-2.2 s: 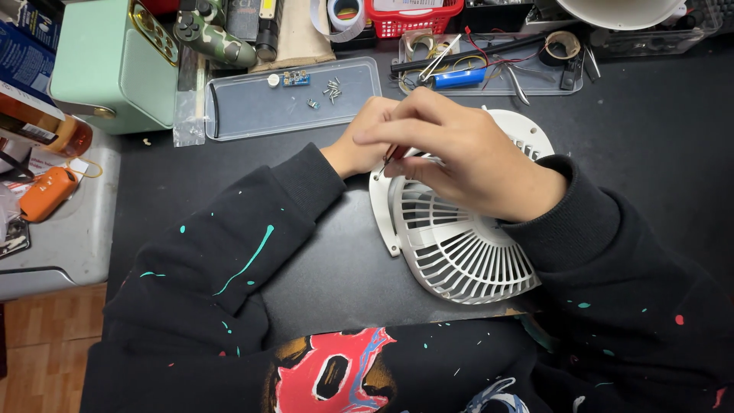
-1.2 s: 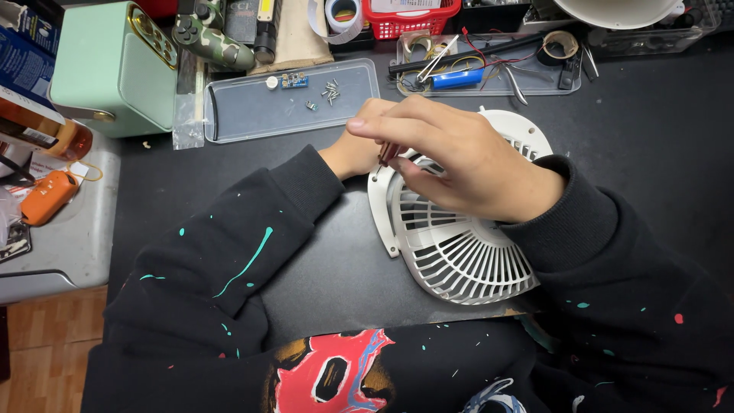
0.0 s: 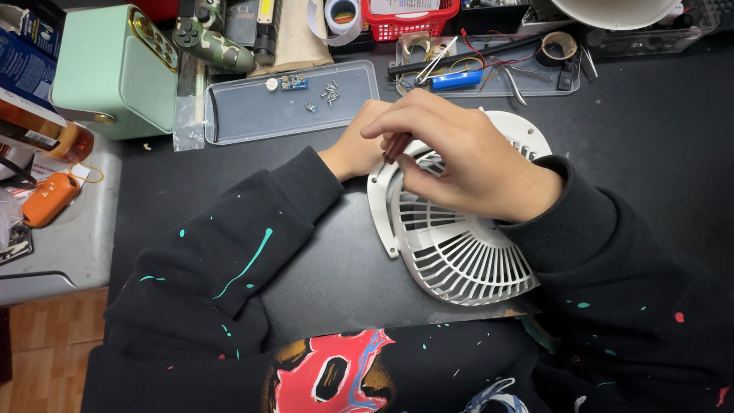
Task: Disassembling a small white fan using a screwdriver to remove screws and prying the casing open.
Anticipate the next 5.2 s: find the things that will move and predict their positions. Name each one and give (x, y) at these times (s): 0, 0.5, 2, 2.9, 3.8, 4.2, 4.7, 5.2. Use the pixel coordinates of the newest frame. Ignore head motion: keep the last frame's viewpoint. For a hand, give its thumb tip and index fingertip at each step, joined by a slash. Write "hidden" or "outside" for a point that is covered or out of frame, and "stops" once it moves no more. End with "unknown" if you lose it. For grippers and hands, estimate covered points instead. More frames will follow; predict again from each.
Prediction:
red-handled screwdriver: (397, 146) (396, 150) (395, 151) (388, 158) (390, 151) (392, 157) (394, 148) (390, 149)
right hand: (400, 147)/(369, 133) (390, 150)/(368, 120) (383, 167)/(378, 138) (379, 175)/(369, 149) (385, 157)/(360, 137) (379, 176)/(369, 156) (392, 159)/(365, 135) (390, 157)/(363, 138)

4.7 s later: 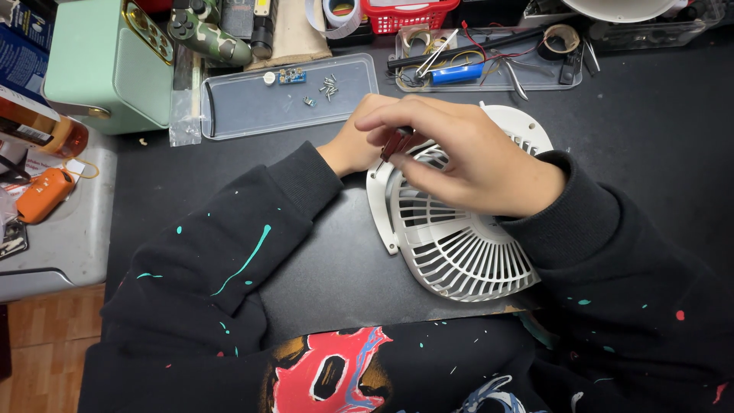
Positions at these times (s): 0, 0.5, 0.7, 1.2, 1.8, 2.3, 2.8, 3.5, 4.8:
red-handled screwdriver: (396, 142) (391, 142) (388, 152) (387, 146) (387, 155) (384, 147) (389, 145) (399, 158) (486, 85)
small silver screw: (372, 176) (372, 174) (372, 176) (371, 176) (371, 175) (372, 176) (371, 177) (372, 179) (400, 132)
left hand: (398, 137)/(391, 140) (397, 135)/(390, 141) (397, 135)/(392, 152) (401, 137)/(392, 147) (395, 136)/(388, 143) (398, 134)/(385, 139) (391, 138)/(382, 148) (412, 117)/(431, 131) (387, 136)/(412, 141)
right hand: (394, 153)/(366, 128) (391, 151)/(364, 131) (382, 169)/(364, 143) (385, 157)/(358, 135) (381, 173)/(364, 147) (388, 155)/(360, 135) (391, 154)/(360, 133) (414, 162)/(379, 155) (476, 98)/(489, 54)

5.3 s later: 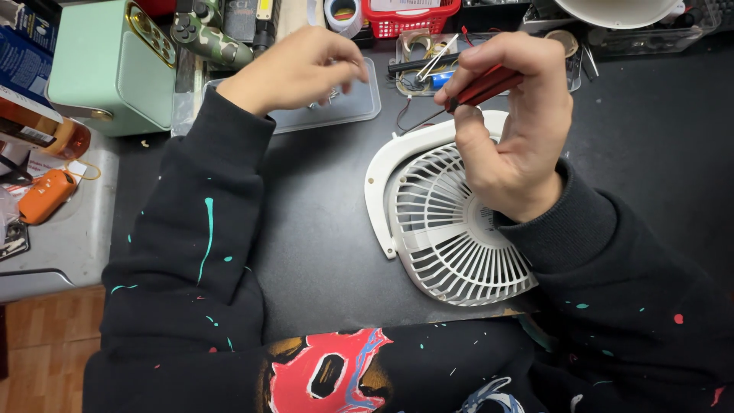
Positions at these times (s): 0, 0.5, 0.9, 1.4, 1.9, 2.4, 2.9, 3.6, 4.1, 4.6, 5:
red-handled screwdriver: (477, 89) (472, 85) (469, 87) (467, 89) (465, 90) (461, 96) (459, 99) (459, 98) (458, 99) (429, 136) (390, 209)
left hand: (356, 73)/(361, 89) (316, 52)/(313, 71) (311, 71)/(326, 72) (310, 67)/(323, 79) (316, 77)/(330, 80) (322, 89)/(334, 87) (318, 79)/(334, 82) (321, 84)/(337, 84) (317, 78)/(334, 77) (373, 88)/(402, 88) (461, 146)/(475, 139)
right hand: (467, 102)/(478, 61) (461, 99)/(468, 59) (459, 99)/(463, 61) (456, 104)/(459, 64) (453, 105)/(456, 65) (452, 108)/(449, 72) (453, 113)/(449, 75) (452, 111)/(448, 75) (451, 114)/(448, 76) (416, 153)/(422, 107) (394, 231)/(374, 211)

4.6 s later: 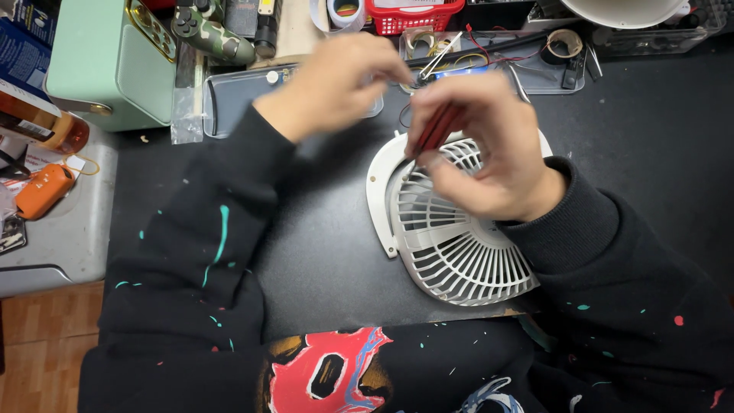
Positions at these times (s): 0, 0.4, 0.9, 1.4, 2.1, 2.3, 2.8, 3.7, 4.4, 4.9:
red-handled screwdriver: (434, 131) (393, 205) (393, 204) (406, 227) (404, 226) (405, 236) (402, 224) (403, 237) (401, 221) (405, 223)
left hand: (377, 83)/(406, 83) (465, 143)/(479, 136) (462, 154)/(482, 141) (465, 147)/(481, 143) (463, 138)/(477, 142) stops
right hand: (420, 149)/(427, 101) (396, 227)/(376, 207) (394, 227)/(376, 207) (400, 251)/(388, 244) (396, 247)/(384, 239) (399, 252)/(384, 247) (398, 244)/(374, 233) (399, 261)/(390, 249) (408, 236)/(374, 231) (408, 232)/(380, 244)

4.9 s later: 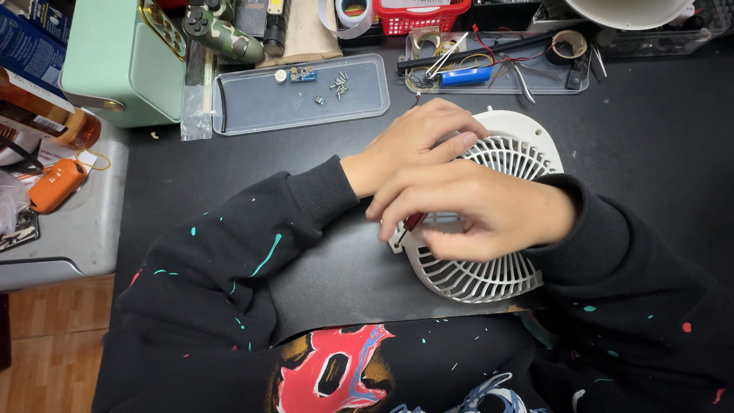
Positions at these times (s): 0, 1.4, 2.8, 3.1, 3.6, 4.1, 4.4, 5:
right hand: (416, 230)/(387, 241) (415, 238)/(379, 238) (407, 245)/(377, 231) (423, 233)/(374, 225) (403, 246)/(373, 235) (412, 230)/(370, 219) (427, 225)/(382, 222) (399, 240)/(364, 215)

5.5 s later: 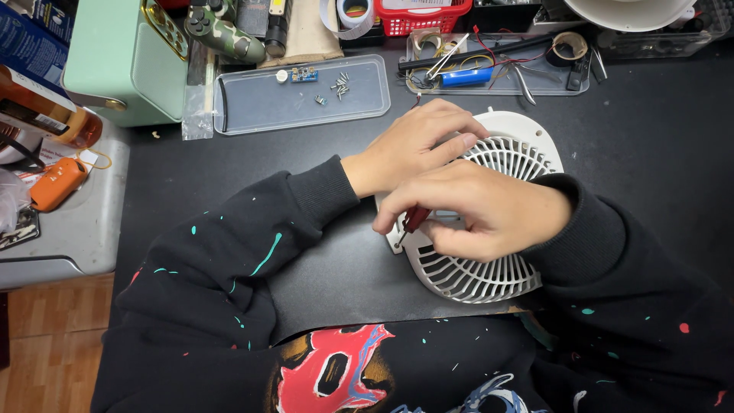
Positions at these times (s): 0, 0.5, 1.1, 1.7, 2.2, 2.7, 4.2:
red-handled screwdriver: (415, 217) (411, 229) (417, 226) (420, 231) (407, 222) (401, 218) (481, 132)
left hand: (472, 137)/(484, 141) (475, 137)/(486, 140) (473, 137)/(486, 141) (475, 139)/(486, 142) (475, 138)/(487, 142) (478, 142)/(488, 144) (457, 148)/(442, 147)
right hand: (438, 226)/(384, 227) (404, 256)/(371, 224) (435, 228)/(389, 241) (414, 256)/(376, 232) (416, 233)/(382, 230) (400, 235)/(365, 209) (468, 152)/(492, 85)

